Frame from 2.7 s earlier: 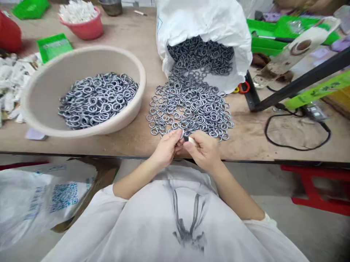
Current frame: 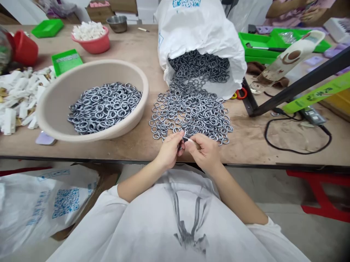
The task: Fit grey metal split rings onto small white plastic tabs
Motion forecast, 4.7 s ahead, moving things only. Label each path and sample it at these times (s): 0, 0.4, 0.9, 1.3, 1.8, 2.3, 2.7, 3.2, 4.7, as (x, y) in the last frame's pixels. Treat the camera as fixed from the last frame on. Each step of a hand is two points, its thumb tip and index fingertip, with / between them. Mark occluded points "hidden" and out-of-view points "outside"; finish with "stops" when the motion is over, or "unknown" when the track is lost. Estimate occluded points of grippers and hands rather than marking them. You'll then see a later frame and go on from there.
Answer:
small white-handled blade: (189, 140) (185, 138) (181, 135) (194, 135) (191, 140) (197, 140) (190, 148) (186, 131) (194, 140)
handful of grey rings: (180, 144) (188, 145) (153, 143) (181, 145) (182, 147) (182, 148) (182, 149) (165, 153) (183, 145)
left hand: (187, 130)/(182, 141) (192, 138)/(185, 148) (155, 135)/(156, 135) (185, 134)/(184, 144) (184, 134)/(186, 146) (187, 138)/(183, 147) (188, 141)/(182, 146) (170, 146)/(168, 155) (190, 137)/(185, 146)
right hand: (187, 141)/(189, 146) (196, 130)/(198, 141) (181, 135)/(180, 136) (185, 132)/(185, 137) (181, 143)/(183, 137) (192, 141)/(190, 145) (186, 150)/(193, 156) (179, 133)/(182, 135) (189, 142)/(191, 145)

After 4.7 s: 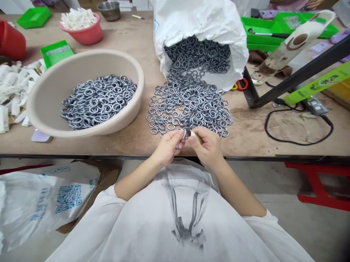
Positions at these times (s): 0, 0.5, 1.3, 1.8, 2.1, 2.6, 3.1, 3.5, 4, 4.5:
small white-handled blade: (192, 134) (192, 128) (188, 131) (192, 131) (185, 137) (181, 136) (170, 129) (182, 130) (192, 136) (191, 133)
handful of grey rings: (180, 139) (176, 149) (178, 145) (179, 143) (177, 141) (175, 140) (156, 141) (167, 139) (180, 146) (179, 139)
left hand: (188, 130)/(183, 140) (177, 140)/(173, 151) unknown
right hand: (187, 135)/(189, 139) (185, 129)/(188, 135) (181, 132)/(183, 137) (183, 131)/(184, 131) (182, 138)/(184, 141) (180, 135)/(182, 143) (172, 130)/(173, 130) (173, 129)/(174, 134) (181, 137)/(182, 133) (186, 133)/(188, 139)

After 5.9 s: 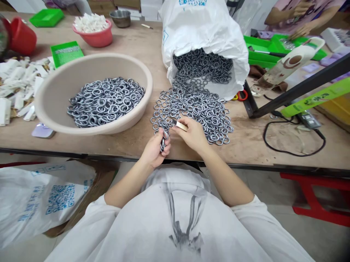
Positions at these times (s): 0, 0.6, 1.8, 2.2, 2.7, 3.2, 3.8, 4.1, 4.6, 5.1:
small white-handled blade: (180, 125) (187, 135) hidden (177, 128) (195, 134) (196, 129) (215, 128) (224, 127) (238, 126) (232, 126)
handful of grey rings: (164, 141) (176, 141) (182, 154) (161, 145) (169, 145) (177, 146) (175, 148) (150, 117) hidden hidden
left hand: (165, 126)/(166, 138) (181, 129)/(180, 134) (191, 143)/(185, 153) (167, 135)/(168, 137) (184, 134)/(182, 139) (187, 136)/(182, 143) (187, 141)/(181, 147) (160, 129)/(160, 133) (120, 96)/(113, 87) (170, 139)/(170, 120)
right hand: (173, 129)/(174, 127) (179, 134)/(181, 136) (191, 136)/(195, 146) (180, 128)/(178, 128) (188, 128)/(186, 136) (188, 131)/(185, 133) (188, 134)/(191, 143) (213, 122)/(212, 134) (242, 126)/(234, 134) (236, 126)/(228, 133)

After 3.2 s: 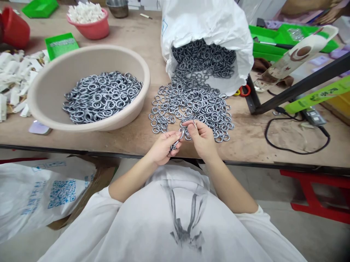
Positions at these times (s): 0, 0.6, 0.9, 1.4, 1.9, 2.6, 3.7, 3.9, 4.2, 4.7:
small white-handled blade: (195, 126) (215, 125) (225, 124) (239, 123) (233, 123) (211, 131) (251, 123) (252, 132) stops
handful of grey rings: (176, 143) (173, 145) (147, 113) hidden hidden hidden hidden hidden hidden hidden
loose pile of grey rings: (191, 111) (191, 111) (191, 111) (191, 111) (197, 111) (196, 105) (197, 110) stops
left hand: (185, 133)/(181, 140) (185, 138)/(179, 145) (156, 126)/(157, 130) (115, 91)/(109, 81) (168, 136)/(169, 117) (192, 138)/(193, 113) (191, 124)/(189, 108) (182, 114)/(181, 105) (168, 105)/(167, 98) (175, 110)/(172, 101)
right hand: (187, 128)/(184, 130) (186, 131)/(190, 140) (213, 119)/(212, 131) (244, 123)/(235, 131) (237, 123)/(229, 130) (210, 125)/(211, 128) (254, 120)/(253, 122) (251, 136)/(251, 135) (197, 160)/(193, 161) (194, 158)/(193, 156)

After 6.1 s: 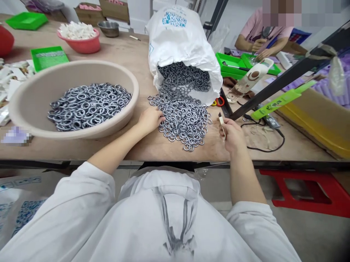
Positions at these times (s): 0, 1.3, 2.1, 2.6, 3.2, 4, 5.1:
small white-handled blade: hidden (184, 135) (176, 139) (179, 137) (183, 134) (181, 142) (182, 129)
handful of grey rings: (162, 120) (172, 136) (167, 139) (166, 139) (172, 139) (172, 142) (161, 142)
left hand: (164, 118)/(164, 119) (178, 136)/(180, 135) (171, 132)/(167, 143) (171, 135)/(167, 146) (173, 137)/(173, 141) (174, 135)/(173, 145) (162, 139)/(162, 150)

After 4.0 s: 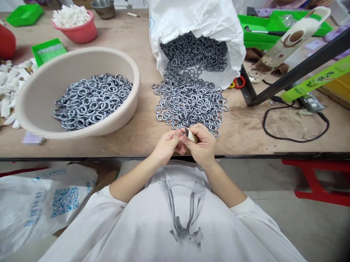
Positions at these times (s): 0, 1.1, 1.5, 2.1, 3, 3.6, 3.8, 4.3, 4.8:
small white-handled blade: (191, 136) (192, 120) (179, 121) (189, 129) (172, 119) (180, 128) (182, 126) (180, 133) (176, 138)
handful of grey rings: (181, 136) (168, 137) (155, 131) (175, 135) (150, 136) (168, 134) (170, 135) (166, 138) (167, 140)
left hand: (183, 129)/(182, 140) (169, 134)/(170, 145) (155, 132)/(161, 126) (177, 127)/(177, 137) (154, 130)/(157, 130) (167, 123)/(172, 134) (171, 125)/(174, 136) (169, 125)/(169, 138) (171, 127)/(168, 138)
right hand: (181, 135)/(182, 133) (183, 121)/(188, 123) (178, 122)/(180, 125) (179, 127)/(176, 128) (168, 124)/(171, 120) (170, 124)/(171, 131) (172, 127)/(170, 130) (174, 135)/(180, 143) (167, 140)/(181, 148)

